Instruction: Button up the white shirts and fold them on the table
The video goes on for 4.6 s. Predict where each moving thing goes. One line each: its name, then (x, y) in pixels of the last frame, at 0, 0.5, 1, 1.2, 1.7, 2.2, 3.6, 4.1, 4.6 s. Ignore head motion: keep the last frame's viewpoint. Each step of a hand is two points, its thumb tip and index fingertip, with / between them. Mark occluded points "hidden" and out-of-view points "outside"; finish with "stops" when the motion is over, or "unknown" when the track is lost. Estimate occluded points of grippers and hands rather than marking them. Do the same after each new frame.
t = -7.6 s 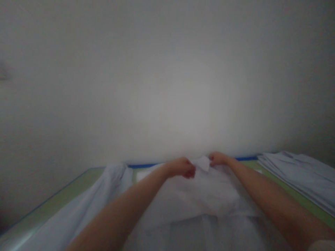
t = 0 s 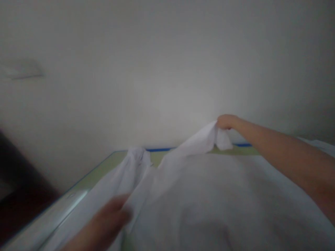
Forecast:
white button-up shirt: (215, 199) (214, 200) (217, 200) (218, 199) (219, 192) (220, 166) (211, 181) (211, 185) (213, 193)
right hand: (217, 127)/(222, 128) (220, 129)/(226, 132) (224, 128)/(228, 131) (225, 127)/(230, 130) (212, 108)/(214, 109) (210, 222)/(167, 199) (256, 139)/(254, 139) (273, 147)/(272, 147) (271, 171)/(259, 160)

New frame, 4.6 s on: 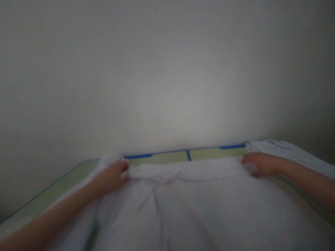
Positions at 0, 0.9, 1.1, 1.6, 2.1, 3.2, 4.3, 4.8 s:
white button-up shirt: (194, 206) (197, 227) (194, 228) (192, 224) (189, 203) (194, 196) (185, 223) (178, 236)
left hand: (131, 179)/(129, 178) outside (125, 226)/(150, 202) (119, 199)/(135, 190) (134, 168)/(135, 169) unknown
right hand: (250, 177)/(239, 165) (177, 204)/(168, 190) (180, 192)/(171, 187) (181, 193)/(176, 189) (232, 162)/(224, 159) (229, 152)/(227, 144) (167, 221)/(167, 212) (159, 222)/(161, 218)

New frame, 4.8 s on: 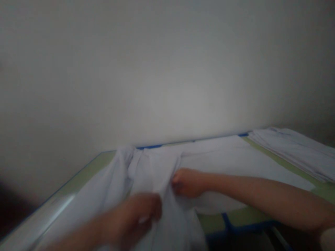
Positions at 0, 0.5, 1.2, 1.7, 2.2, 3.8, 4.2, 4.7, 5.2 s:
white button-up shirt: (194, 199) (186, 184) (198, 172) (202, 172) (199, 171) (198, 171) (200, 171) (195, 173) (191, 173)
left hand: (153, 223)/(157, 225) (188, 128)/(186, 131) (199, 127)/(195, 128) (168, 151)/(167, 145) (161, 154)/(168, 150) (158, 147)/(162, 143) (188, 156)/(182, 146) (171, 157)/(164, 148) (163, 156)/(161, 151)

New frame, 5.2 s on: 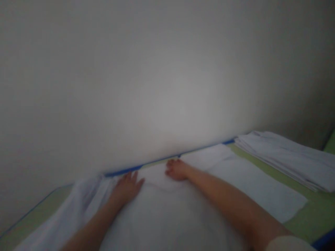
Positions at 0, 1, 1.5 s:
white button-up shirt: (178, 199) (185, 198) (185, 201)
left hand: (141, 183)/(140, 176) (124, 176)/(127, 169) (129, 173)/(137, 171)

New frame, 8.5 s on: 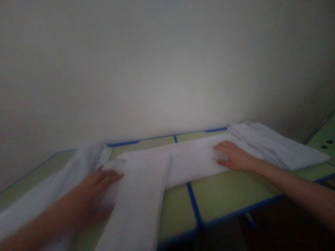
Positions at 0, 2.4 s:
left hand: (109, 205)/(121, 178) (152, 158)/(157, 151)

